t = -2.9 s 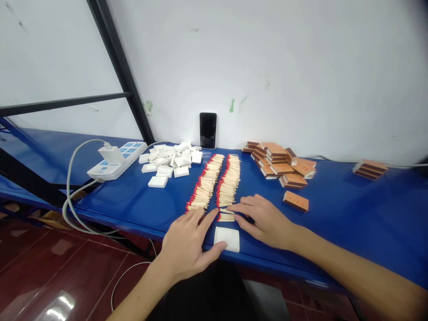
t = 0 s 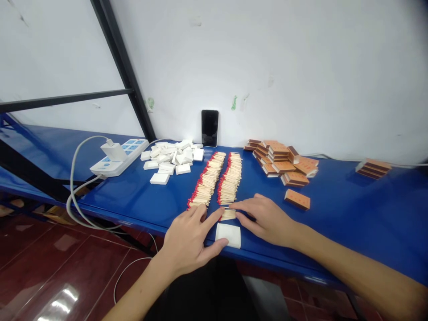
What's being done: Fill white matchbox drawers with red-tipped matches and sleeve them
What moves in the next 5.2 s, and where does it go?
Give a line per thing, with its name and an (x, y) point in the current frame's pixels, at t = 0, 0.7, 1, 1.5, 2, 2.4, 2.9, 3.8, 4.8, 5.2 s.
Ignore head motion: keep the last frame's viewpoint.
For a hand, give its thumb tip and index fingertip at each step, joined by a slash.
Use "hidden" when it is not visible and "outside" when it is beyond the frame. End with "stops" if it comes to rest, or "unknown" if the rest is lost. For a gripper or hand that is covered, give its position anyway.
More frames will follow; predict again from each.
single red-tipped match: hidden hidden hidden hidden hidden (197, 219) (196, 219) (188, 216) stops
left hand: (225, 239)/(223, 211) (224, 238)/(221, 208) (220, 237)/(219, 213) (215, 231)/(217, 218) (213, 231)/(217, 221) (188, 224)/(200, 219) (185, 218)/(201, 201) (213, 232)/(221, 232) (222, 246)/(225, 217) (222, 245)/(224, 226)
right hand: (237, 214)/(228, 210) (237, 214)/(227, 209) (235, 217)/(228, 210) (232, 219)/(229, 213) (233, 217)/(230, 219) (235, 217)/(231, 219) (235, 219)/(231, 218) (235, 218)/(234, 218) (239, 220)/(235, 215) (235, 219)/(230, 218)

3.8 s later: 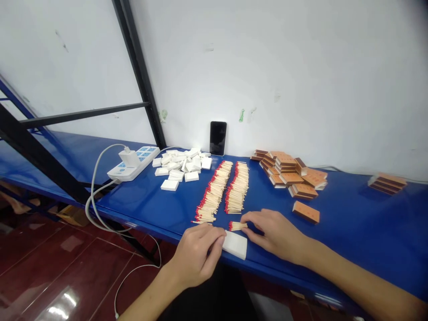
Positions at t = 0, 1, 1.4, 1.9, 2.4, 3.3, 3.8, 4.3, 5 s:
bunch of red-tipped matches: (237, 226) (241, 226) (240, 226) (240, 228) (240, 226) (241, 225) (238, 237) (233, 246) (236, 246)
left hand: (222, 240)/(229, 241) (230, 255)/(234, 226) (230, 254)/(232, 234) (230, 252)/(233, 233) (230, 252)/(233, 233) (230, 252)/(233, 233) (233, 253)/(232, 236) (237, 255)/(233, 235) (234, 251)/(230, 239)
right hand: (243, 227)/(242, 228) (247, 230)/(243, 224) (242, 229)/(237, 227) (242, 228)/(241, 232) (244, 227)/(239, 232) (248, 225)/(247, 234) (247, 241)/(246, 249) (244, 249)/(240, 256) (246, 227)/(238, 223)

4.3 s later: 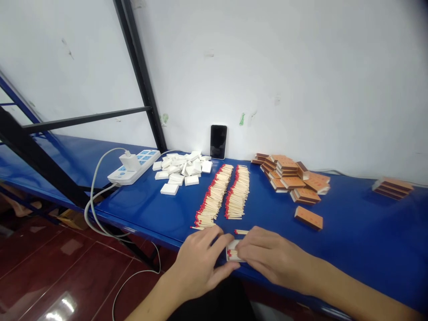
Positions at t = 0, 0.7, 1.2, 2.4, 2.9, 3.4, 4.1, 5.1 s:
few red-tipped matches: (242, 232) (242, 232) (244, 233) (246, 229) (246, 231) (246, 229) (246, 233) (238, 250)
right hand: (245, 257)/(241, 264) (247, 233)/(239, 229) (248, 230)/(242, 235) (251, 228)/(247, 232) (254, 229)/(248, 235) (253, 228)/(250, 235) (255, 236)/(252, 237) (252, 262)/(249, 268)

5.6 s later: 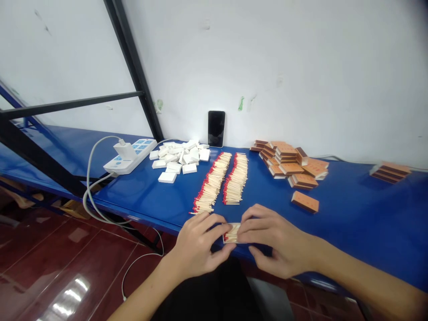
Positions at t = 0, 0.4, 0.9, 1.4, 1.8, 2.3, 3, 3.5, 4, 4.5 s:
orange matchbox sleeve: (305, 202) (305, 202) (305, 202) (305, 202) (305, 202) (285, 191) (262, 179) (264, 179) stops
left hand: (232, 240)/(234, 229) (232, 241)/(234, 232) (232, 242)/(238, 234) (232, 240)/(234, 230) (229, 234)/(230, 230) (229, 233)/(230, 230) (228, 232)/(230, 228) (230, 233)/(230, 228) (230, 236)/(231, 227) (231, 234)/(234, 218)
right hand: (254, 248)/(239, 251) (251, 241)/(244, 245) (247, 239)/(237, 237) (245, 244)/(239, 238) (251, 211)/(252, 212) (264, 199)/(265, 200) (268, 192)/(261, 187) (260, 191)/(254, 183) (252, 208)/(244, 205) (248, 213)/(234, 203)

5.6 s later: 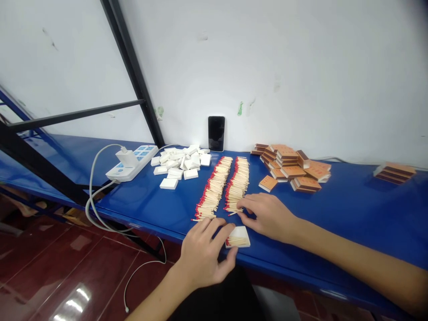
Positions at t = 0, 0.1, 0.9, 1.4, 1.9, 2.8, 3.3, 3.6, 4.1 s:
few red-tipped matches: (235, 212) (235, 212) (234, 217) (234, 215) (234, 219) stops
left hand: (233, 246)/(237, 228) (233, 245)/(236, 228) (234, 252)/(236, 233) stops
right hand: (241, 212)/(241, 214) (242, 211)/(240, 214) (243, 218)/(241, 222) (241, 215)/(239, 217) (241, 219)/(240, 224) (240, 220)/(233, 220) (240, 220)/(238, 226) (240, 218)/(236, 219) (241, 218)/(235, 219)

